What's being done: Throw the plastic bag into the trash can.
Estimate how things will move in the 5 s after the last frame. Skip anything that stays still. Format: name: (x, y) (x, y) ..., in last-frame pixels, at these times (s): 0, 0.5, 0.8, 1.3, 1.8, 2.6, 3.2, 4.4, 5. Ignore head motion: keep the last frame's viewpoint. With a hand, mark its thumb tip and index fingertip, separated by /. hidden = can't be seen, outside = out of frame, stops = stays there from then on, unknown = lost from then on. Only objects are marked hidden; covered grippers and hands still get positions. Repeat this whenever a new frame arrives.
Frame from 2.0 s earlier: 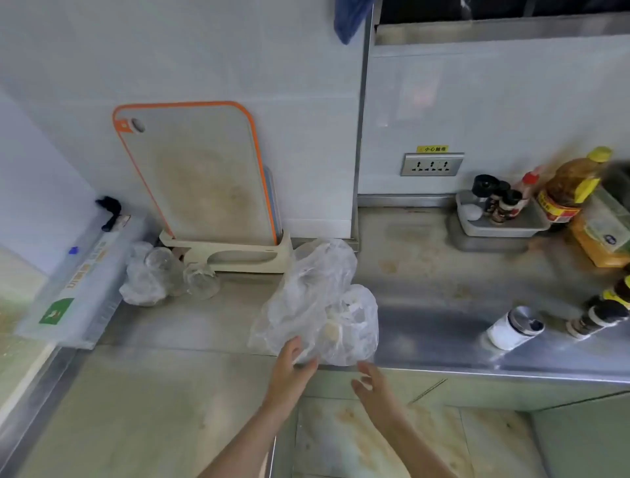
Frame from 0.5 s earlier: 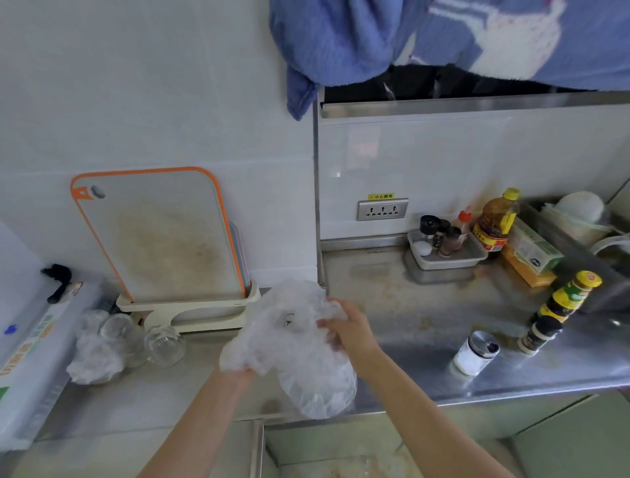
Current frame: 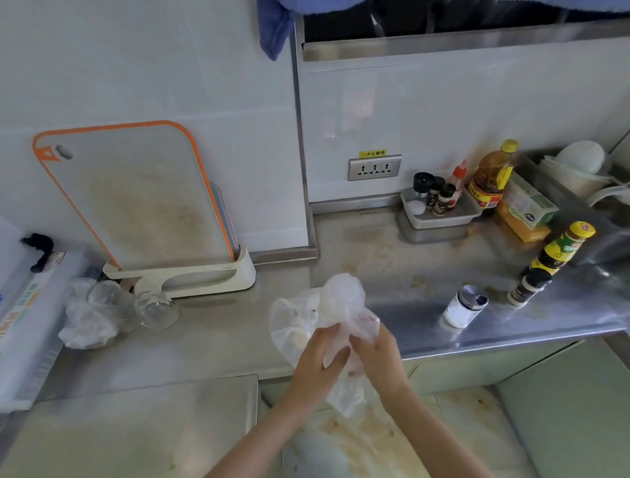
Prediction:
large translucent plastic bag: (346, 330) (377, 341) (384, 336) (575, 417) hidden outside outside outside outside
small translucent plastic bag: (293, 325) (323, 312) (326, 298) (608, 426) hidden outside outside outside outside
left hand: (345, 345)/(345, 325) (335, 344)/(319, 293) (314, 316)/(329, 306) (509, 394)/(507, 377) outside outside outside unknown
right hand: (353, 335)/(349, 324) (401, 351)/(391, 349) (407, 350)/(398, 346) (567, 414)/(603, 460) unknown

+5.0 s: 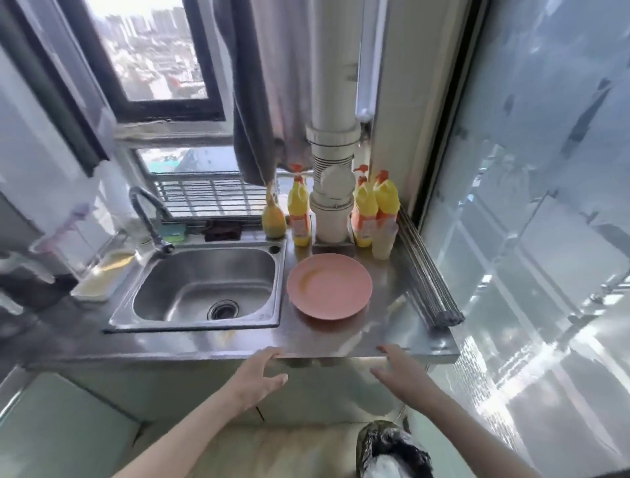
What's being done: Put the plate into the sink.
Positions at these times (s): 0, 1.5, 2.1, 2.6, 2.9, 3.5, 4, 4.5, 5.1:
pink plate: (330, 286) (229, 277) (225, 317) (208, 303) stops
left hand: (288, 374)/(285, 348) (188, 295)/(181, 298) (162, 315)/(161, 314) (136, 314)/(133, 311) (32, 413)/(28, 413) unknown
right hand: (371, 366)/(375, 345) (258, 265)/(255, 264) (247, 315)/(251, 321) (180, 281)/(179, 281) (78, 347)/(74, 346) outside unknown

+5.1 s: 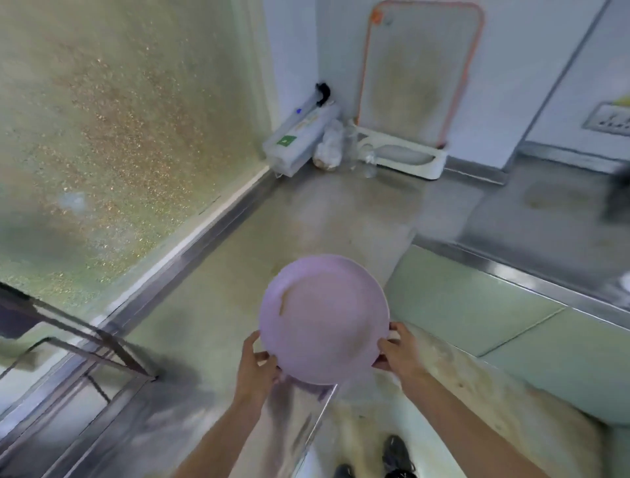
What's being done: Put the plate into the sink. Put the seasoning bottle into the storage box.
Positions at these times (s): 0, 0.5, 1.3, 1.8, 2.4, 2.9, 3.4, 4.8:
purple plate: (324, 319) outside outside outside outside stops
left hand: (280, 354)/(266, 333) (563, 379)/(539, 357) outside outside outside outside outside outside
right hand: (380, 347)/(380, 332) outside unknown

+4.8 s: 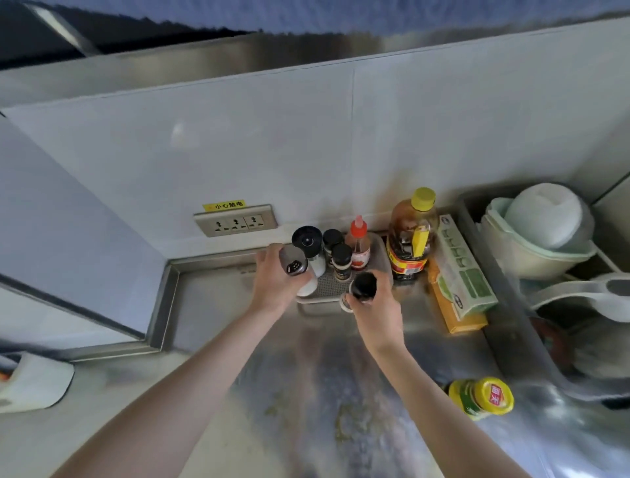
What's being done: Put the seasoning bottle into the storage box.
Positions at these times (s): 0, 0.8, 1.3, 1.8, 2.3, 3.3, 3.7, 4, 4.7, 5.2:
white shaker with metal lid: (297, 270) (311, 276) (310, 277) stops
small spice jar with black cap: (359, 291) (345, 276) (338, 277) stops
slim sauce bottle with yellow cap and label: (478, 397) (478, 397) (478, 397) (478, 397) (466, 396) (369, 258) stops
left hand: (312, 272)/(292, 251) (324, 281)/(309, 259) (323, 286)/(297, 258) (376, 348)/(370, 319) (386, 373)/(390, 357) (304, 333)/(306, 292) (307, 334)/(305, 293) (291, 305)/(295, 295) (303, 302)/(300, 301) (465, 454)/(465, 427)
right hand: (350, 293)/(364, 275) (334, 279)/(348, 258) (326, 284)/(355, 258) (486, 365)/(517, 328) (447, 399)/(470, 379) (356, 263)/(370, 238) (353, 270)/(366, 250) (395, 293)/(387, 297) (387, 295)/(381, 298) (518, 464)/(529, 446)

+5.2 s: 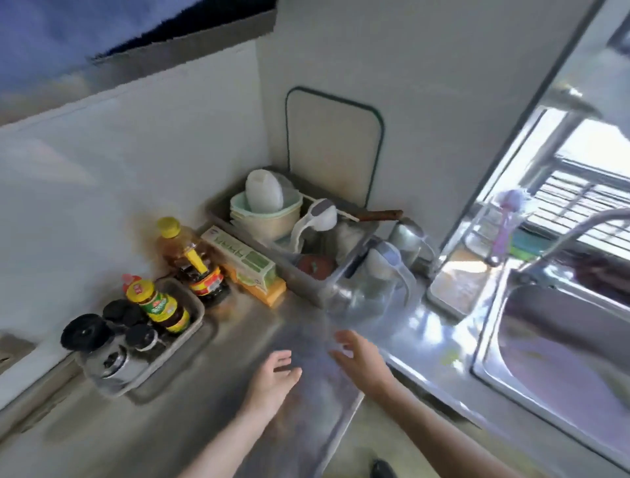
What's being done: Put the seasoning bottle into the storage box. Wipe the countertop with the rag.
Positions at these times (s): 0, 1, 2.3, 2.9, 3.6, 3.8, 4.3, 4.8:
dark brown rag: (598, 271) (598, 271) outside outside outside outside outside outside
left hand: (304, 374)/(295, 359) (562, 357)/(558, 345) outside outside outside outside outside outside
right hand: (331, 350)/(334, 333) outside/(628, 376) outside outside outside outside outside outside

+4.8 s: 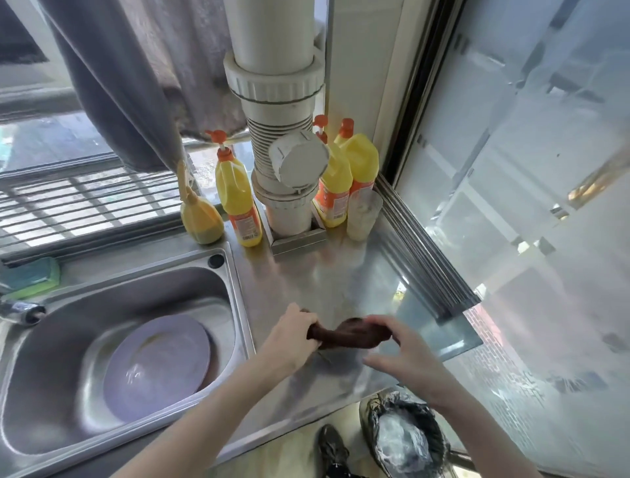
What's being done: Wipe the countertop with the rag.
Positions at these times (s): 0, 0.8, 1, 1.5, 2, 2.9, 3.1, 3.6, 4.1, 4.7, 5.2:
dark brown rag: (348, 335) (410, 328) (410, 324) (384, 283) (381, 263) (339, 259) (297, 284) (351, 323) (350, 382) (342, 382) (352, 328)
left hand: (318, 337)/(322, 330) (345, 314)/(343, 302) (308, 309)/(299, 288) (305, 309)/(290, 283) (310, 298)/(289, 287) (238, 338)/(231, 323) (230, 355)/(224, 339) (259, 369)/(244, 346) (237, 400)/(233, 373) (222, 393)/(205, 363) (214, 364)/(206, 340)
right hand: (362, 359)/(357, 324) (401, 301)/(421, 288) (368, 317)/(387, 306) (352, 284)/(369, 270) (351, 264)/(365, 250) (315, 263)/(320, 248) (276, 300)/(271, 284) (332, 342)/(326, 321) (328, 397)/(329, 372) (322, 381)/(333, 356) (329, 321)/(339, 302)

